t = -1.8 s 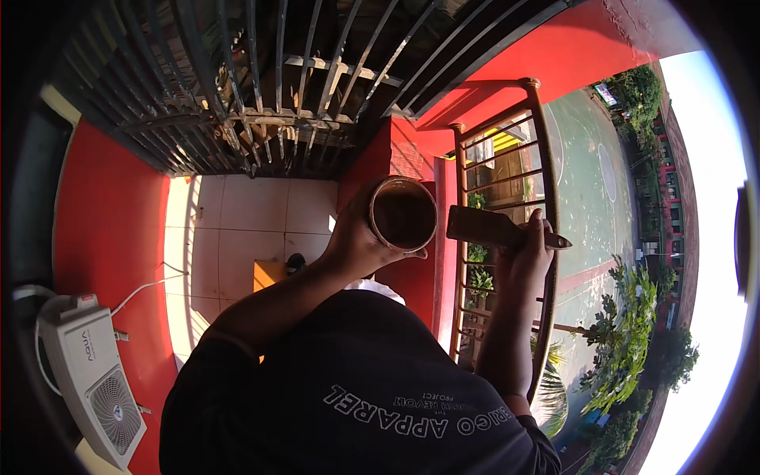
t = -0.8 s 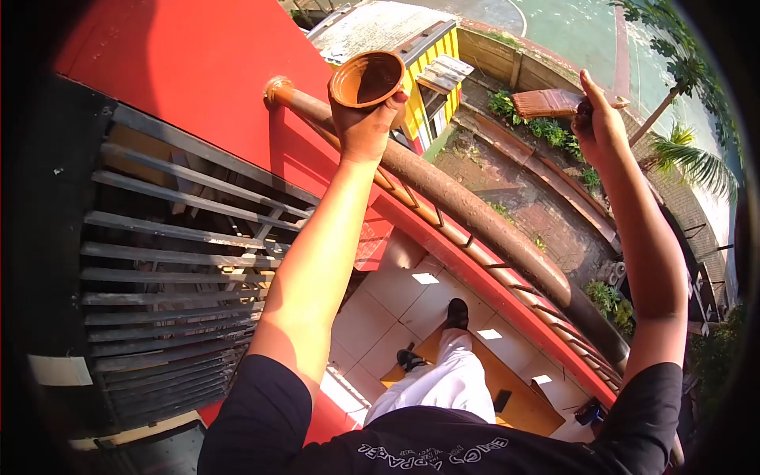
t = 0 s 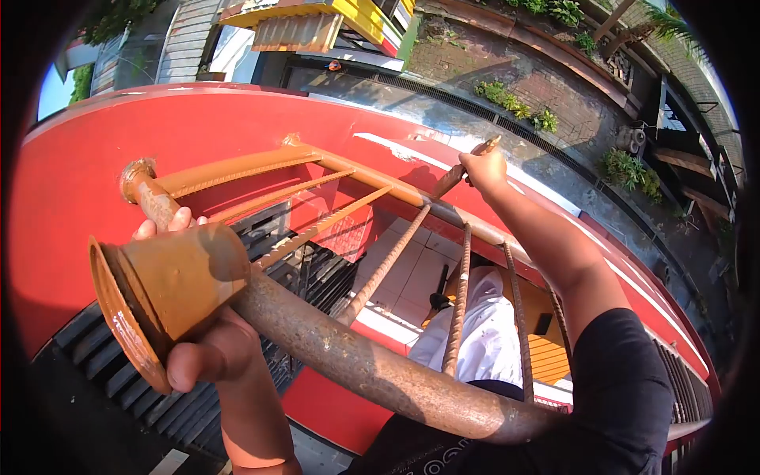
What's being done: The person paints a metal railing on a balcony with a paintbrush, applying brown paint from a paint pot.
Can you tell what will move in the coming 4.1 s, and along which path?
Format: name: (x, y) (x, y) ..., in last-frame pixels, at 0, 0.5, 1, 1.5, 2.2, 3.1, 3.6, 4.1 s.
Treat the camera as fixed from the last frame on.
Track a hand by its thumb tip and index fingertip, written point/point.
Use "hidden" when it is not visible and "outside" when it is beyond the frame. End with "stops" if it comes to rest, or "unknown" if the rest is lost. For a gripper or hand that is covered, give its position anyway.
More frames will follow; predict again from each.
flat paintbrush: (463, 170) (463, 181) (475, 188) (469, 194) (448, 172) (463, 167) (459, 192) (469, 180)
left hand: (172, 397)/(141, 224) (162, 382)/(137, 225) (171, 393)/(134, 225) (173, 387)/(134, 223) (167, 391)/(134, 225) (163, 389)/(132, 229) (159, 387)/(133, 230) (169, 389)/(127, 234)
right hand: (463, 158)/(468, 163) (466, 170)/(473, 174) (477, 179)/(485, 182) (471, 184)/(478, 187) (435, 167)/(447, 166) (451, 165)/(465, 163) (450, 194)/(461, 190) (461, 168)/(472, 174)

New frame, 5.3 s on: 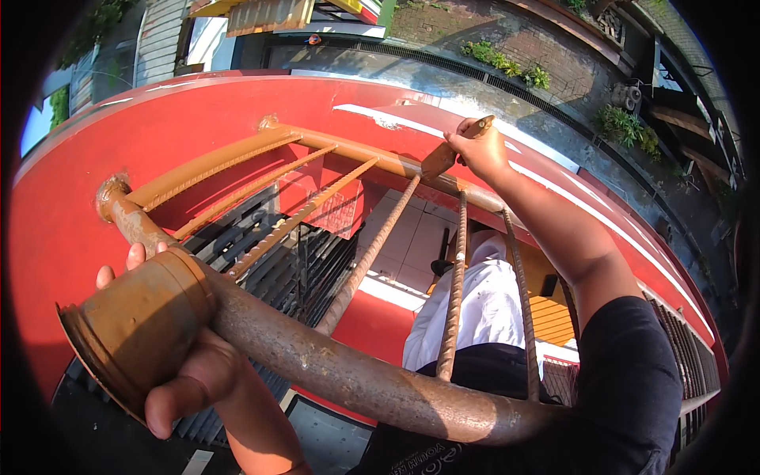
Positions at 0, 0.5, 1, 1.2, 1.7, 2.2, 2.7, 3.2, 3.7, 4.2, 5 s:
brown paint pot: (137, 325) (137, 325) (138, 325) (138, 326) (138, 326) (138, 328) (132, 320) (127, 303) stops
flat paintbrush: (454, 148) (443, 164) (450, 152) (451, 152) (448, 153) (447, 156) (436, 147) (438, 154) (459, 151) (440, 142) (447, 149)
left hand: (145, 429)/(100, 267) (151, 442)/(100, 270) (153, 443)/(103, 269) (153, 443)/(101, 270) (154, 443)/(104, 267) (153, 443)/(102, 272) (134, 442)/(96, 264) (125, 409)/(95, 254) (120, 396)/(102, 245) (124, 398)/(102, 251) (123, 397)/(98, 250)
right hand: (446, 136)/(456, 142) (434, 149)/(445, 156) (444, 137)/(456, 145) (444, 133)/(454, 143) (439, 139)/(451, 143) (440, 143)/(452, 149) (426, 135)/(440, 139) (429, 136)/(444, 141) (444, 142)/(458, 148) (424, 129)/(443, 133) (435, 133)/(449, 134)

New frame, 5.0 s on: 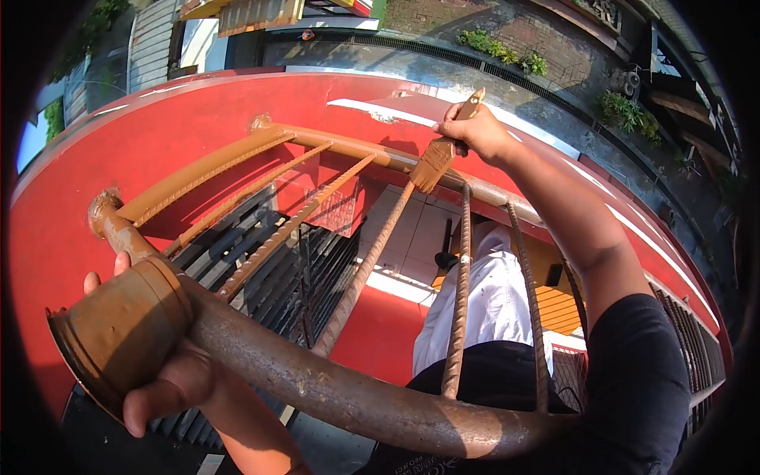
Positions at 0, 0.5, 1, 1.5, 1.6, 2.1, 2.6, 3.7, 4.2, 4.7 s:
flat paintbrush: (446, 142) (447, 172) (442, 147) (445, 179) (453, 167) (437, 152) (442, 134) (443, 170) (456, 150) (471, 133)
right hand: (433, 127)/(449, 127) (424, 164)/(446, 163) (433, 127)/(451, 137) (430, 159)/(446, 168) (441, 145)/(458, 155) (432, 126)/(448, 133) (430, 120)/(445, 124) (429, 172)/(439, 169) (445, 142)/(458, 141) (459, 121)/(474, 128)

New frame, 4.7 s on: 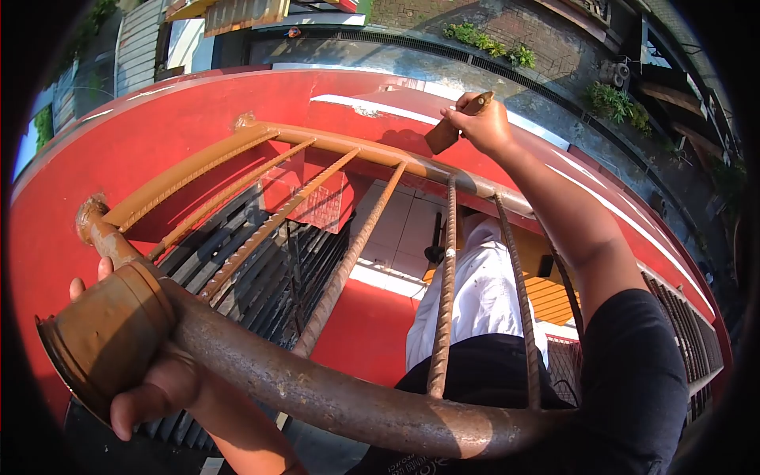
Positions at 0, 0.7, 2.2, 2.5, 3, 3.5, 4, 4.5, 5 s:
flat paintbrush: (456, 125) (449, 135) (406, 154) (428, 150) (436, 141) (435, 149) (432, 148) (406, 159) (408, 122)
left hand: (113, 432)/(74, 282) (111, 431)/(76, 279) (121, 446)/(77, 285) (120, 447)/(77, 283) (120, 449)/(76, 288) (119, 452)/(76, 288) (121, 455)/(74, 291) (116, 441)/(75, 287) (117, 441)/(71, 279)
right hand: (443, 112)/(459, 119) (444, 118)/(455, 125) (386, 130)/(409, 134) (405, 144)/(426, 148) (418, 126)/(435, 134) (409, 131)/(433, 138) (402, 136)/(426, 141) (381, 134)/(409, 138) (378, 85)/(415, 88)

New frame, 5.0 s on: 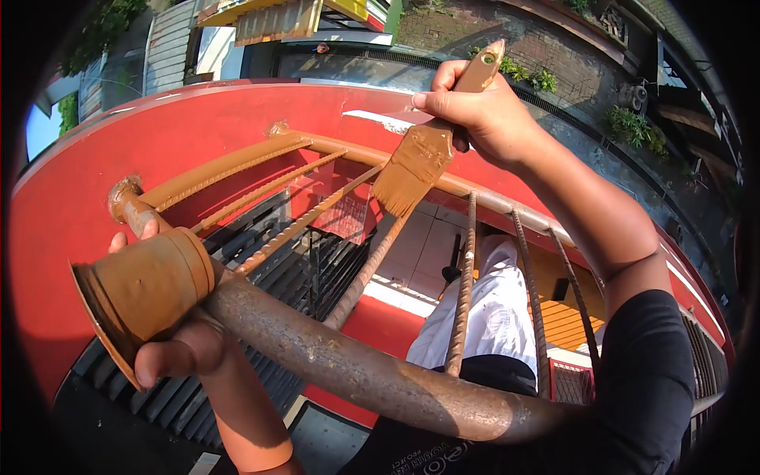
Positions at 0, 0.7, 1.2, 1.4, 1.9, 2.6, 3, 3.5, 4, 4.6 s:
brown paint pot: (144, 297) (112, 340) (312, 467) (336, 456) (343, 468) (341, 472) (345, 472) (344, 468) (339, 465) (334, 470)
flat paintbrush: (437, 133) hidden outside outside outside outside outside outside outside outside
left hand: (130, 384)/(111, 235) (128, 365)/(90, 321) outside/(289, 460) (359, 469)/(320, 446) outside/(325, 463) outside/(326, 471) (357, 474)/(331, 470) (358, 472)/(329, 466) (354, 470)/(324, 462) outside/(322, 466)

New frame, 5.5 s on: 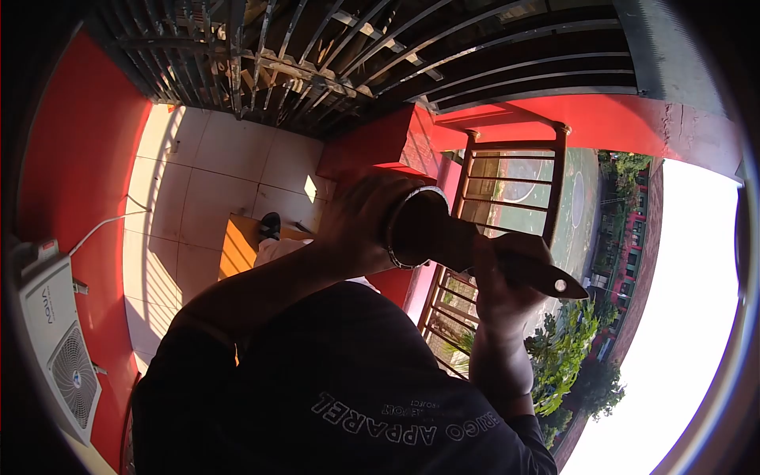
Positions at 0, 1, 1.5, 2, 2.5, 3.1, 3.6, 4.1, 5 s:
brown paint pot: (416, 227) (419, 229) (482, 227) (548, 231) (596, 224) (579, 219) stops
flat paintbrush: (493, 258) (497, 256) (539, 257) (576, 274) (580, 275) (517, 238) (504, 241) (513, 243) (515, 244)
left hand: (420, 252)/(416, 183) (423, 252)/(422, 189) (480, 250)/(490, 196) (545, 259)/(554, 211) (592, 242)/(596, 227) (586, 233)/(582, 201) stops
right hand: (471, 239)/(492, 243) (490, 238)/(506, 243) (552, 251)/(558, 257) (587, 276)/(588, 279) (588, 279)/(586, 279) (523, 237)/(519, 238) (507, 237)/(503, 240) (515, 239)/(513, 241) (515, 247)/(513, 243)

